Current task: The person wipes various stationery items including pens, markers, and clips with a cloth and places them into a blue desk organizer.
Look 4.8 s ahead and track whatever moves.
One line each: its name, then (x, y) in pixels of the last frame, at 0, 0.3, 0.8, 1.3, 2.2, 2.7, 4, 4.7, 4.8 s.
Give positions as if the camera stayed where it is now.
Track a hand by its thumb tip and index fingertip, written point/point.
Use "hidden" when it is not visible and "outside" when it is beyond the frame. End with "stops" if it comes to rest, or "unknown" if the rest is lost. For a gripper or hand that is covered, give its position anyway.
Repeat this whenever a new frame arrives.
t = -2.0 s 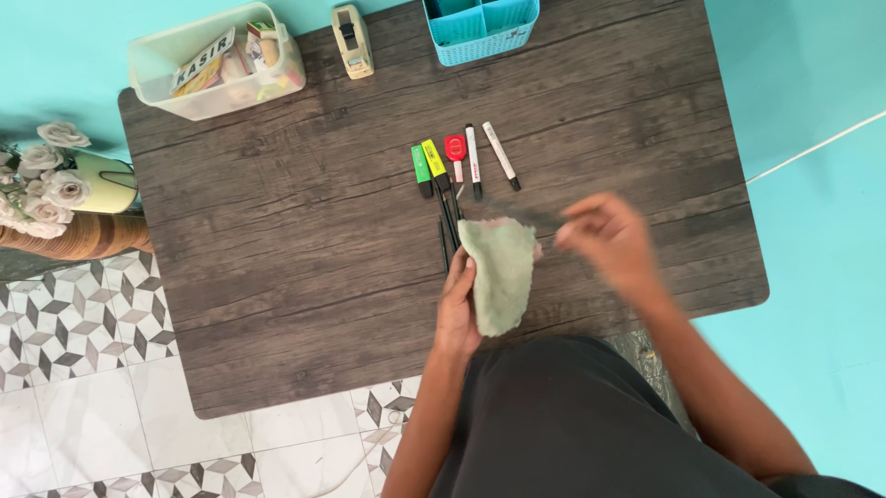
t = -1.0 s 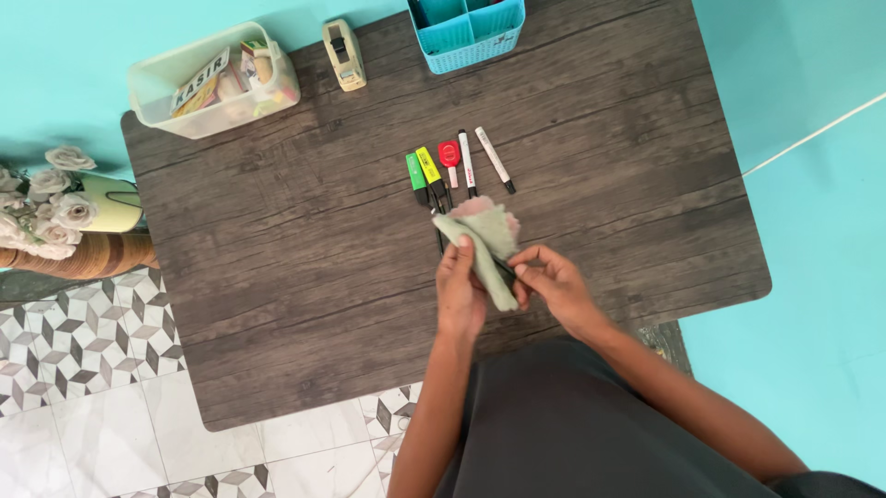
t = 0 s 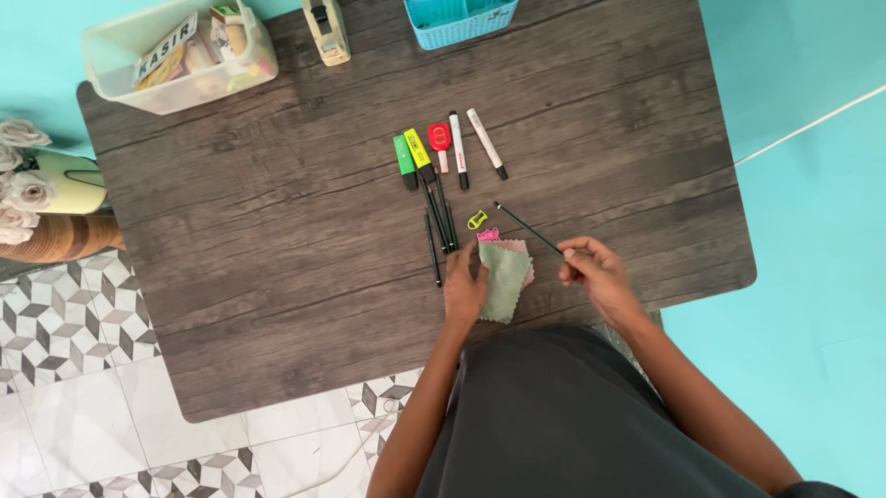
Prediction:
dark green pencil: (533, 231) (477, 234) (457, 152) outside outside outside outside stops
dark green pencil: (432, 249) (432, 249) (432, 249) (432, 249) (432, 249) (432, 249) (421, 241) (540, 217) (549, 219)
left hand: (484, 264)/(473, 239) (493, 247)/(498, 243) (465, 187)/(462, 177) (418, 55)/(407, 30) (426, 70)/(420, 53) (426, 80)/(423, 68) (433, 265)/(421, 265) (482, 269)/(460, 256) (480, 277)/(458, 260)
right hand: (567, 252)/(559, 248) (514, 264)/(507, 252) (476, 153)/(474, 147) outside outside outside (524, 260)/(518, 256) (542, 251)/(533, 245) (550, 251)/(540, 245)

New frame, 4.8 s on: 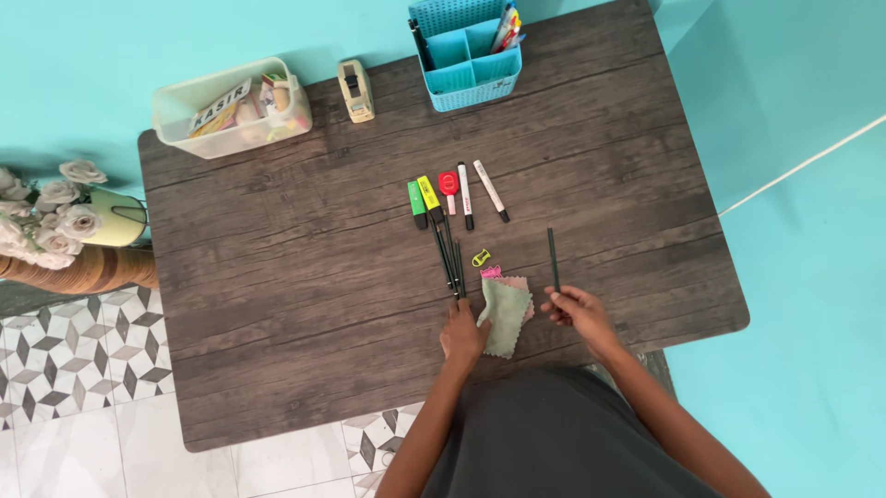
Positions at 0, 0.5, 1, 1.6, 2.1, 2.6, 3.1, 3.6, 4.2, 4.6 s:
green and pink cloth: (505, 315) (512, 303) (506, 283) (462, 263) (492, 271) (527, 319) (509, 286) (483, 276) (501, 278) (484, 279)
dark green pencil: (554, 264) (517, 273) (487, 263) (522, 260) (504, 284) (543, 276) (521, 251) (501, 284) (484, 260) (496, 283)
left hand: (489, 320)/(469, 304) (507, 297)/(510, 299) (495, 280)/(509, 271) (443, 261)/(456, 244) (479, 269)/(495, 258) (517, 309)/(532, 310) (494, 285)/(510, 272) (464, 261)/(479, 249) (498, 280)/(483, 247) (468, 270)/(463, 245)
right hand: (555, 295)/(546, 291) (548, 297)/(534, 285) (517, 300)/(513, 286) (558, 287)/(544, 285) (521, 281)/(515, 278) (558, 254)/(551, 253) (534, 270)/(533, 260) (525, 310)/(523, 304) (511, 295)/(516, 291) (521, 322)/(526, 318)

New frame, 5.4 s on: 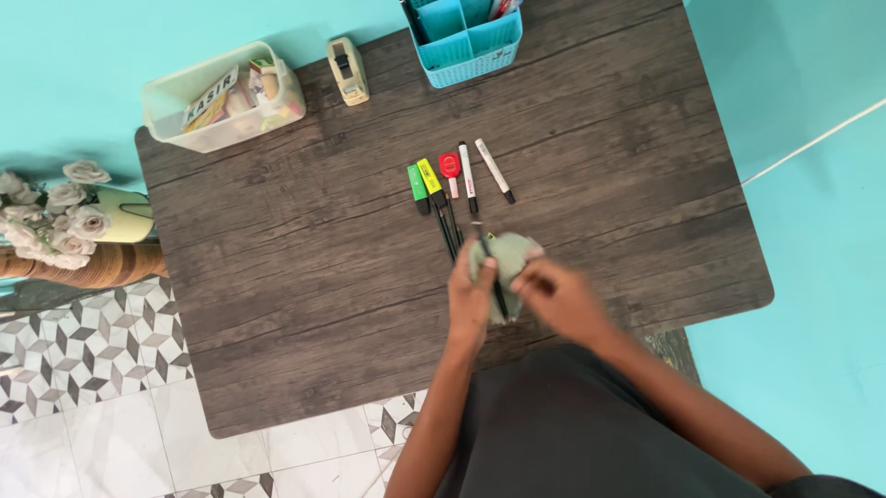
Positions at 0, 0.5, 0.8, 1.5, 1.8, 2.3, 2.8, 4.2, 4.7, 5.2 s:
green and pink cloth: (504, 268) (545, 300) (532, 285) (518, 275) (524, 286) (523, 281) (523, 281) (523, 281) (523, 281) (517, 277)
dark green pencil: (490, 271) (551, 254) (552, 249) (570, 264) (566, 191) outside outside (408, 12) stops
dark green pencil: (447, 239) (447, 239) (447, 239) (447, 239) (447, 239) (447, 239) (447, 239) (447, 239) (450, 233) (521, 233)
left hand: (490, 258)/(478, 234) (532, 296)/(532, 266) (508, 276)/(513, 255) (510, 272)/(498, 248) (507, 258)/(498, 239) (454, 121)/(447, 105) (449, 82)/(436, 62) (461, 255)/(446, 252) (460, 254)/(447, 255) (512, 251)/(500, 246)
right hand: (517, 286)/(517, 277) (564, 219)/(569, 224) (567, 235)/(572, 231) (592, 265)/(594, 257) (588, 190)/(586, 178) outside (416, 5)/outside (565, 247)/(559, 241) (544, 278)/(539, 273) (538, 272)/(532, 269)

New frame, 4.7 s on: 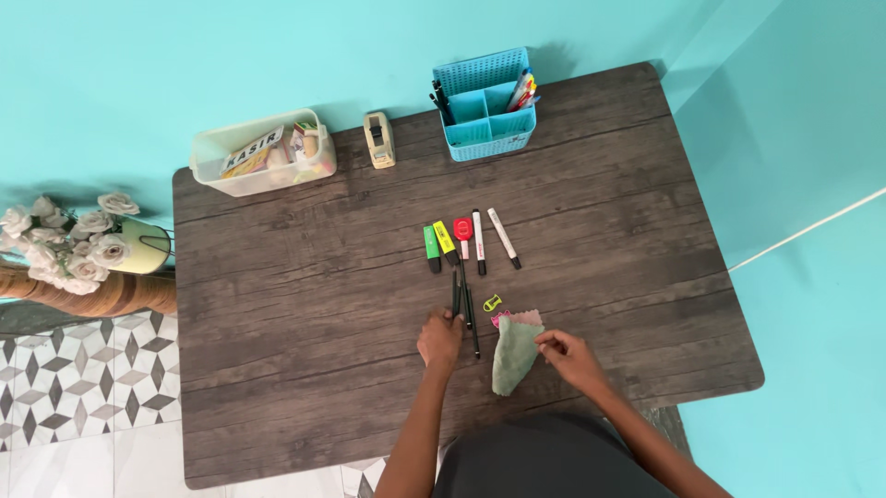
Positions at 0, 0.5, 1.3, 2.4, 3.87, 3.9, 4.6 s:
green and pink cloth: (515, 351) (515, 344) (518, 324) (487, 307) (531, 356) (531, 356) (511, 309)
dark green pencil: (455, 295) (523, 301) (517, 294) (513, 295) (517, 363) (516, 362) (491, 290)
left hand: (462, 316)/(449, 315) (513, 318)/(502, 312) (501, 316)/(496, 298) (468, 299)/(470, 277) (519, 339)/(535, 339) (520, 341)/(537, 340) (492, 307)/(509, 299)
right hand: (541, 347)/(537, 341) (536, 341)/(531, 337) (532, 337)/(530, 314) (554, 328)/(539, 316) (535, 309)/(527, 300) (536, 308)/(529, 302) (509, 333)/(508, 320)

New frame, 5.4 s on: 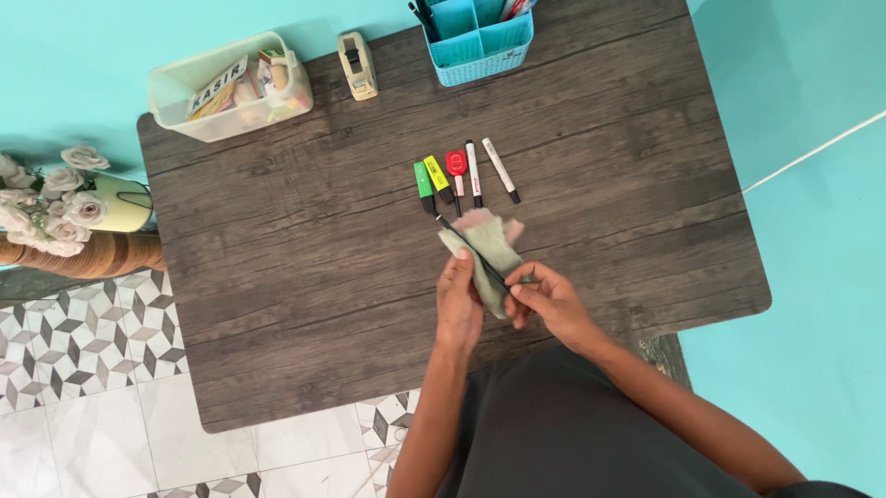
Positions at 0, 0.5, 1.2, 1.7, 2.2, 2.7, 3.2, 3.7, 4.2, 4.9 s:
green and pink cloth: (483, 257) (537, 305) (519, 266) (521, 292) (510, 295) (523, 282) stops
dark green pencil: (476, 255) (531, 292) (496, 248) (536, 297) (567, 281) (509, 244) (476, 20) outside outside (440, 21)
left hand: (461, 248)/(484, 233) (533, 294)/(544, 297) (500, 253)/(516, 245) (498, 273)/(511, 265) (486, 293)/(479, 273) (477, 264)/(479, 250) (462, 116)/(451, 100) (460, 64)/(441, 44) (452, 53)/(430, 26) (444, 30)/(427, 12)
right hand: (516, 287)/(508, 284) (544, 254)/(534, 252) (526, 282)/(524, 275) (566, 316)/(567, 317) (588, 290)/(586, 282) (514, 242)/(514, 226) (482, 18)/outside outside (436, 3)/outside (449, 33)/(445, 24)

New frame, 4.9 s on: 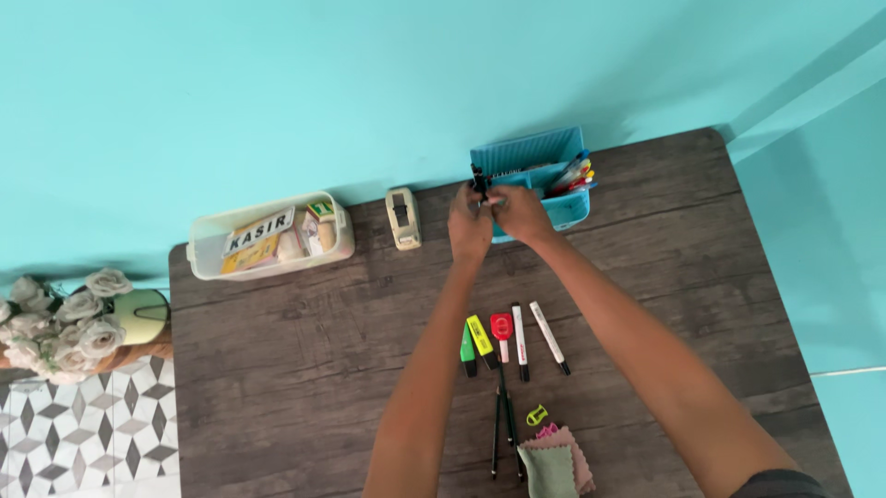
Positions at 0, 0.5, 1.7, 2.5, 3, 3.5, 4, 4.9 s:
green and pink cloth: (555, 465) (555, 465) (555, 465) (541, 453) (539, 460) (535, 472) (536, 465) outside
dark green pencil: (496, 434) (496, 434) outside outside outside stops
left hand: (487, 203)/(471, 182) (479, 227)/(460, 202) (540, 478)/(538, 474) (565, 490)/(537, 464) (544, 496)/(530, 483) outside/(524, 496) (539, 486)/(532, 475) (490, 476)/(510, 472)
right hand: (492, 206)/(488, 194) (503, 212)/(498, 203) outside/(542, 496) (605, 474)/(607, 473) (564, 471)/(572, 458) (552, 485)/(559, 479) (564, 483)/(556, 466) outside

